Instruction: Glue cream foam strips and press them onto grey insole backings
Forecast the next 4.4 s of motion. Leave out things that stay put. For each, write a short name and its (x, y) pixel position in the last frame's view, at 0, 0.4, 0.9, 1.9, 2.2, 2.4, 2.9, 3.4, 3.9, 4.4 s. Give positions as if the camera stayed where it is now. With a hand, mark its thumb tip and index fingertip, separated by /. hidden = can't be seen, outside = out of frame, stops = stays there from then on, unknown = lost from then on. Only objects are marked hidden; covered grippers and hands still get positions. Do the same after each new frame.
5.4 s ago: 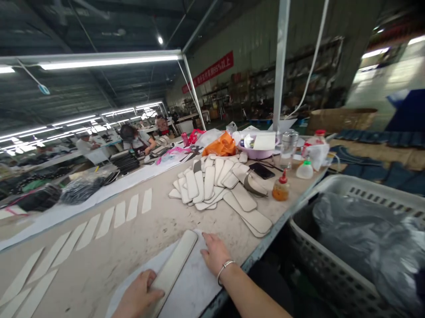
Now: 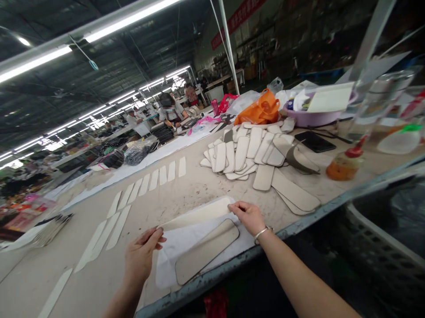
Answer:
cream foam strip: (198, 215) (206, 245) (208, 248) (211, 248) (209, 249) (208, 249) (207, 250) (207, 251) (203, 249) (204, 249)
left hand: (164, 230)/(161, 229) (178, 258)/(172, 270) (181, 265)/(174, 274) (176, 292)/(181, 281) (176, 291)/(180, 283) (175, 291)/(181, 283) (175, 291)/(182, 282) (174, 291)/(180, 283) (173, 291)/(180, 282) (168, 282)/(174, 278)
right hand: (231, 206)/(232, 213) (233, 224)/(236, 229) (233, 227)/(236, 230) (231, 229)/(236, 231) (230, 230)/(235, 232) (230, 229)/(235, 231) (232, 228)/(235, 230) (233, 229)/(237, 231) (199, 296)/(191, 260) (220, 240)/(223, 217)

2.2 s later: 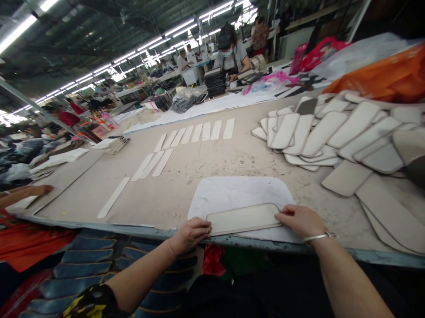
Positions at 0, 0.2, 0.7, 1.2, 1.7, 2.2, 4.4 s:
cream foam strip: (243, 218) (243, 218) (241, 219) (241, 219) (241, 217) (238, 216) (312, 123)
grey insole backing: (347, 178) (347, 178) (347, 178) (347, 178) (347, 178) (347, 178) (367, 175)
left hand: (208, 235)/(213, 232) (208, 235)/(213, 232) (207, 234)/(214, 231) (207, 234)/(213, 232) (206, 234)/(214, 231) (204, 226)/(209, 225) (356, 206)/(341, 197)
right hand: (278, 214)/(282, 219) (279, 213)/(283, 218) (282, 214)/(282, 217) (282, 216)/(286, 219) (234, 253)/(229, 220) (262, 217)/(271, 198) (283, 210)/(273, 208)

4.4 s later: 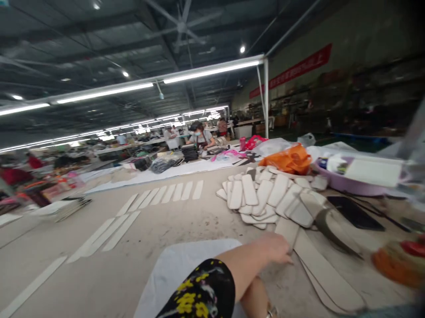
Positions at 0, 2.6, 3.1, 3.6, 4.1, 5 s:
grey insole backing: (286, 232) (204, 286) (208, 294) stops
cream foam strip: (33, 286) hidden (206, 297) (201, 283) (196, 279) (192, 279)
right hand: (238, 281)/(230, 282) (224, 286)/(225, 266) (239, 263)/(235, 264) (237, 276)/(237, 268) stops

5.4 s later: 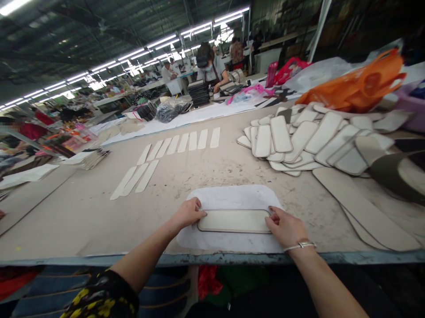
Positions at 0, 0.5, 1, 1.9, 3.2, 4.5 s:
left hand: (204, 214)/(200, 210) (198, 213)/(198, 211) (199, 223)/(204, 218) (198, 225)/(204, 219) (208, 232)/(214, 227) (215, 233)/(222, 231)
right hand: (269, 218)/(268, 209) (268, 217)/(268, 209) (270, 217)/(268, 208) (224, 246)/(227, 216) (254, 238)/(261, 221) (265, 232)/(254, 220)

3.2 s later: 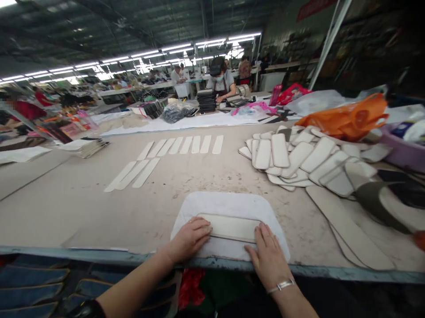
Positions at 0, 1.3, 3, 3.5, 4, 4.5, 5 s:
grey insole backing: (229, 228) (229, 228) hidden (239, 228) (245, 225) (250, 232) (259, 246)
cream foam strip: (229, 227) (230, 226) hidden (241, 228) (248, 225) (253, 233) (263, 248)
right hand: (249, 246)/(256, 230) (260, 241)/(250, 228) unknown

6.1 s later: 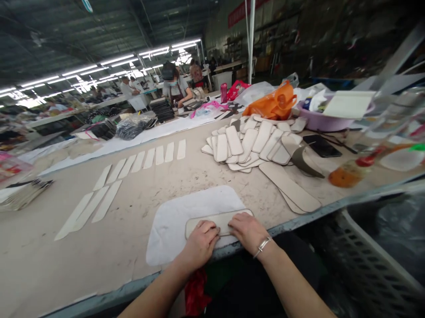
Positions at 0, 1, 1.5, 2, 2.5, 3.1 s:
cream foam strip: (219, 223) (217, 216) (217, 217) (216, 217) (215, 216) (218, 219)
left hand: (218, 236)/(222, 232) (217, 229)/(223, 226) (216, 229)/(222, 228) (216, 229)/(222, 229) (215, 232)/(222, 227) (204, 224)/(210, 217)
right hand: (232, 232)/(231, 230) (232, 229)/(221, 219) (231, 229)/(223, 219) (232, 229)/(223, 220) (218, 229)/(218, 211) (227, 242)/(237, 214)

